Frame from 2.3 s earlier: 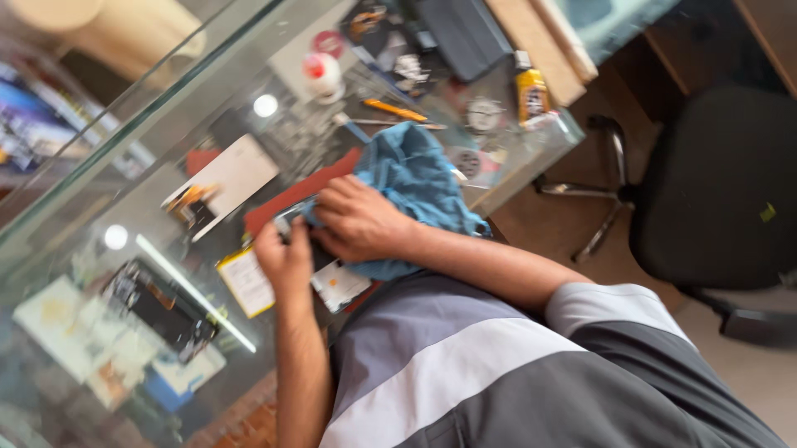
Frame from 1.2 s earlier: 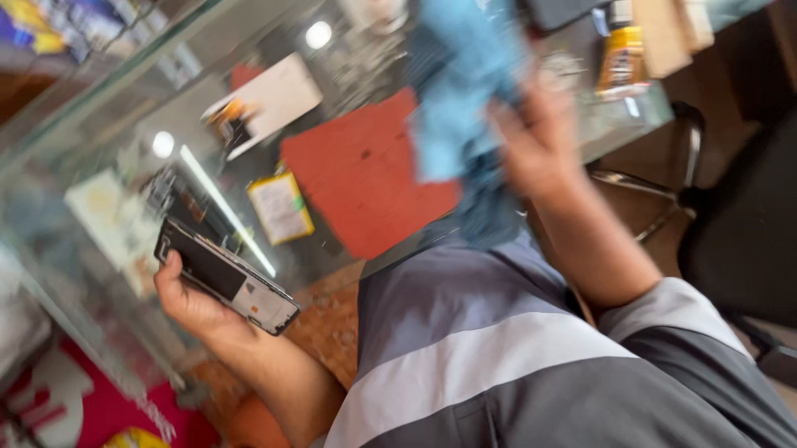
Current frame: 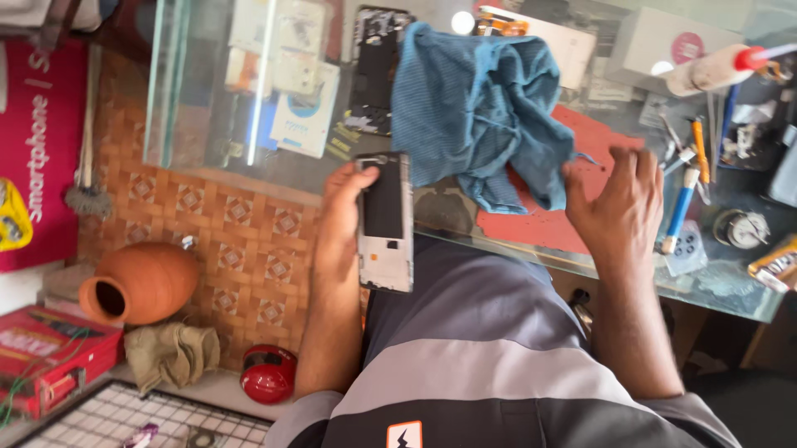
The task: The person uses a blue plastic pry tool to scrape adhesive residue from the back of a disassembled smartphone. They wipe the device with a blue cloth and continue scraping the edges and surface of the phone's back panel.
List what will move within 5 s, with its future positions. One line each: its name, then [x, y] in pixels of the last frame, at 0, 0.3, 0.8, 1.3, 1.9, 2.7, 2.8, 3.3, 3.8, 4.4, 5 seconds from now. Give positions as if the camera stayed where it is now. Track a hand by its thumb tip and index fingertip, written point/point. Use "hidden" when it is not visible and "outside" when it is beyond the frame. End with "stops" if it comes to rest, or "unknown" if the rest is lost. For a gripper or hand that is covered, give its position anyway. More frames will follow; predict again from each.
silver and black phone frame: [385, 221] [415, 222] [393, 203] [408, 195] [417, 194] [459, 187] [464, 188] [506, 193] [495, 197] stops
blue cloth: [483, 115] [483, 115] [483, 115] [483, 115] [483, 115] [483, 115] [483, 115] [483, 115] [408, 117] [257, 327] [339, 195]
maroon Tessco package: hidden hidden [609, 143] [609, 143] [566, 145] [565, 217] [574, 254] [687, 277] [578, 189] [541, 174] [584, 164]
grey-blue brush tool: [675, 163] [675, 163] [548, 136] [632, 139] stops
red work mat: [560, 187] [560, 187] [472, 132] [470, 161] stops
left hand: [370, 171]/[381, 166] [410, 171]/[426, 166] [406, 155]/[423, 141] [421, 150]/[433, 133] [429, 149]/[439, 129] [470, 141]/[471, 133] [477, 139]/[478, 133] [528, 158]/[525, 137] [403, 138]/[390, 78] [202, 309]/[202, 294] [364, 214]/[341, 178]
right hand: [564, 168]/[609, 146] [497, 201]/[555, 155] [474, 213]/[471, 184] [565, 203]/[578, 177] [555, 182]/[597, 173] [583, 229]/[589, 219] [601, 272]/[605, 257] [709, 316]/[707, 288] [594, 224]/[586, 192] [554, 219]/[528, 193] [583, 205]/[579, 187]

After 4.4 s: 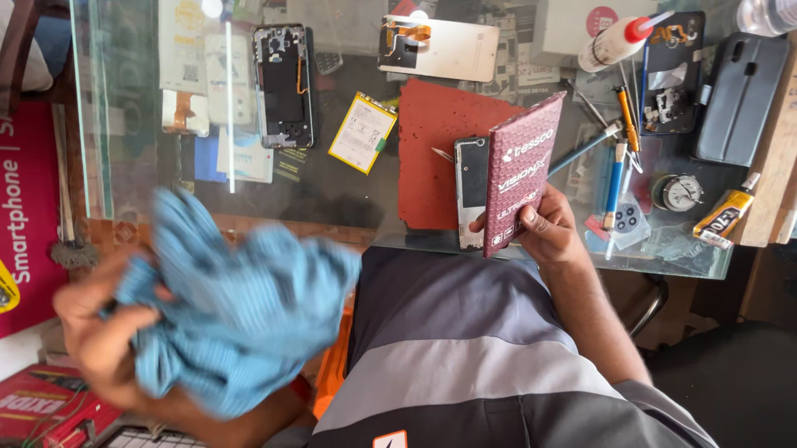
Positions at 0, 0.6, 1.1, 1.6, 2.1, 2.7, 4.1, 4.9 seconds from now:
silver and black phone frame: [472, 193] [472, 193] [472, 193] [510, 191] [523, 184] [523, 184] [525, 191] [470, 163]
blue cloth: [237, 311] [325, 190] [392, 161] stops
maroon Tessco package: [522, 172] [564, 163] [476, 169] [627, 134] [565, 137] [349, 129] stops
left hand: [184, 296]/[184, 281] [352, 211]/[330, 175] [401, 243]/[386, 246] [491, 195]/[488, 164] [475, 160]/[468, 143] [351, 138]/[336, 120] [521, 156]/[517, 136] [469, 124]/[471, 107]
right hand: [532, 214]/[509, 190] [562, 203]/[558, 186] [504, 211]/[499, 185] [613, 176]/[622, 154] [564, 180]/[562, 160] [499, 173]/[502, 166] [542, 153]/[549, 142] [485, 122]/[493, 113]

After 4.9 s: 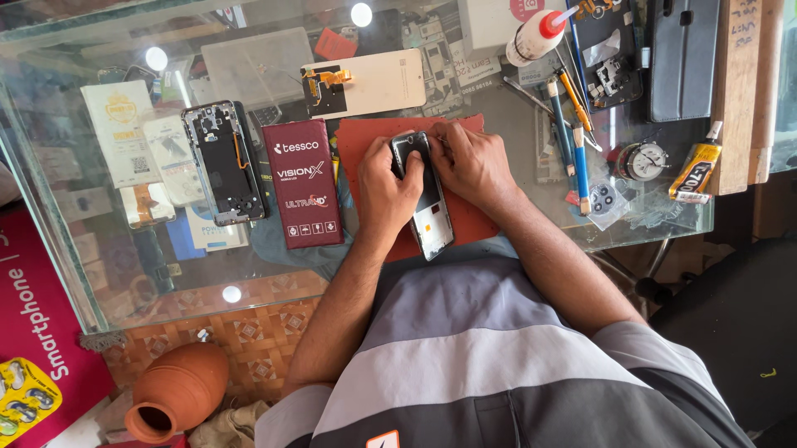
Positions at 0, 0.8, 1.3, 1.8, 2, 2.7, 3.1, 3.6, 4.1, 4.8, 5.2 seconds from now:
silver and black phone frame: [422, 197] [422, 196] [422, 196] [407, 187] [408, 188] [417, 197] [422, 208] stops
left hand: [415, 153]/[414, 134] [415, 153]/[413, 135] [413, 151]/[411, 133] [396, 173]/[370, 141] [397, 177]/[371, 148] [409, 188]/[385, 160] [420, 163]/[419, 153] [419, 164]/[416, 158] [421, 163]/[418, 155] [422, 164]/[418, 161] [423, 164]/[420, 155]
right hand: [433, 143]/[438, 134] [436, 152]/[443, 150] [464, 244]/[469, 239] [462, 201]/[469, 197] [463, 200]/[469, 198] [463, 205]/[471, 200] [445, 151]/[452, 146] [439, 149]/[445, 145] stops

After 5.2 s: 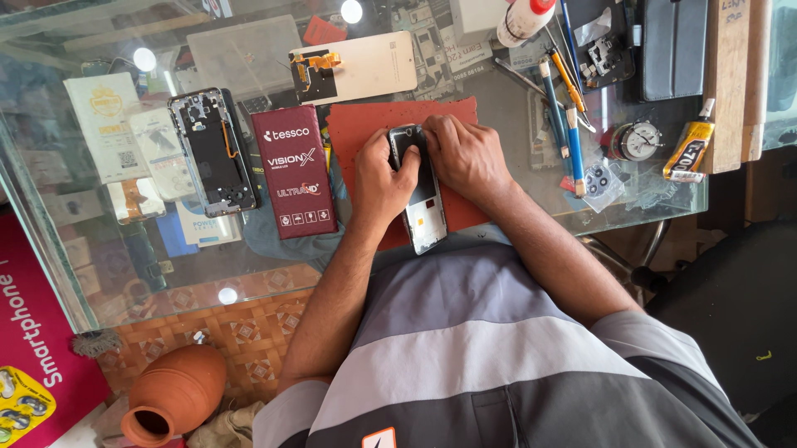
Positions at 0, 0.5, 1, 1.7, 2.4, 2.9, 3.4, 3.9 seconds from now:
silver and black phone frame: [417, 189] [417, 188] [419, 190] [412, 166] [404, 167] [416, 181] [383, 135] [406, 169]
small metal blade: hidden hidden hidden hidden hidden hidden [466, 170] [432, 126]
left hand: [414, 147]/[411, 139] [414, 147]/[412, 142] [414, 148]/[411, 142] [402, 138]/[397, 113] [394, 165]/[365, 138] [412, 179]/[384, 160] [363, 187]/[336, 173] [421, 204]/[399, 165]
right hand: [427, 134]/[432, 130] [427, 132]/[432, 129] [433, 140]/[442, 138] [464, 225]/[471, 221] [449, 167]/[458, 165] [443, 208]/[448, 204] [471, 174]/[478, 172] [435, 132]/[443, 126]

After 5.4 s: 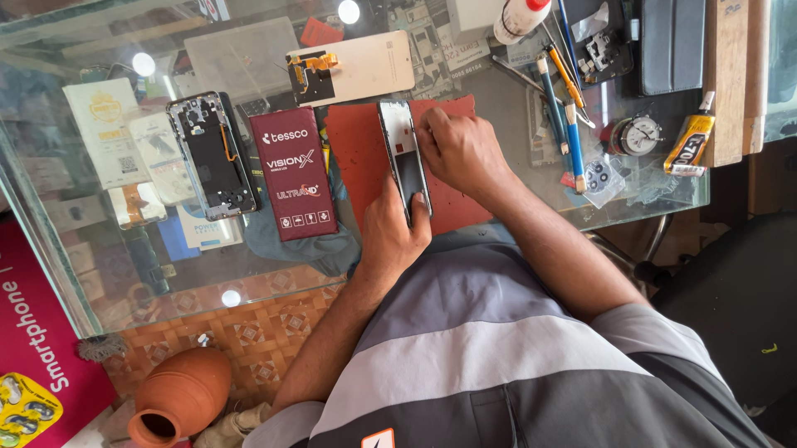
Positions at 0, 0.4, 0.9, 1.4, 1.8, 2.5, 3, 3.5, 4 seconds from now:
silver and black phone frame: [405, 162] [403, 158] [383, 149] [381, 184] [383, 189] [384, 179] [371, 169] [357, 178] [382, 193]
bright blue brush tool: [574, 147] [574, 147] [574, 147] [574, 147] [574, 147] [574, 147] [562, 146] [545, 149] [476, 189]
small metal blade: hidden hidden hidden hidden hidden [502, 142] [497, 179] stops
left hand: [420, 195]/[407, 169] [418, 191]/[405, 171] [398, 186]/[381, 161] [418, 192]/[413, 194] [418, 194]/[415, 196] [419, 193]/[413, 192] [405, 179]/[395, 156] [392, 188]/[359, 151] [416, 197]/[406, 175]
right hand: [421, 132]/[430, 129] [442, 215]/[446, 210] [457, 197]/[461, 191] [449, 185]/[453, 180] [446, 181]/[451, 176] [503, 153]/[503, 147] [554, 144]/[570, 131] [539, 151]/[556, 135] [461, 193]/[463, 181]

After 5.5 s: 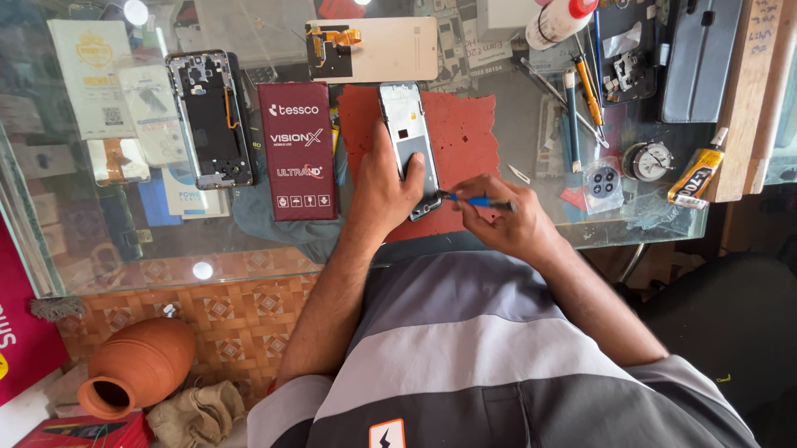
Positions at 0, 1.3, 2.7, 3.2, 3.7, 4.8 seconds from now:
bright blue brush tool: [478, 200] [434, 103] [462, 137] [488, 210] [480, 217] [487, 205]
right hand: [461, 198]/[462, 186] [417, 108]/[418, 97] [445, 143]/[449, 130] [471, 215]/[476, 205] [464, 212]/[467, 203] [467, 204]/[471, 194]

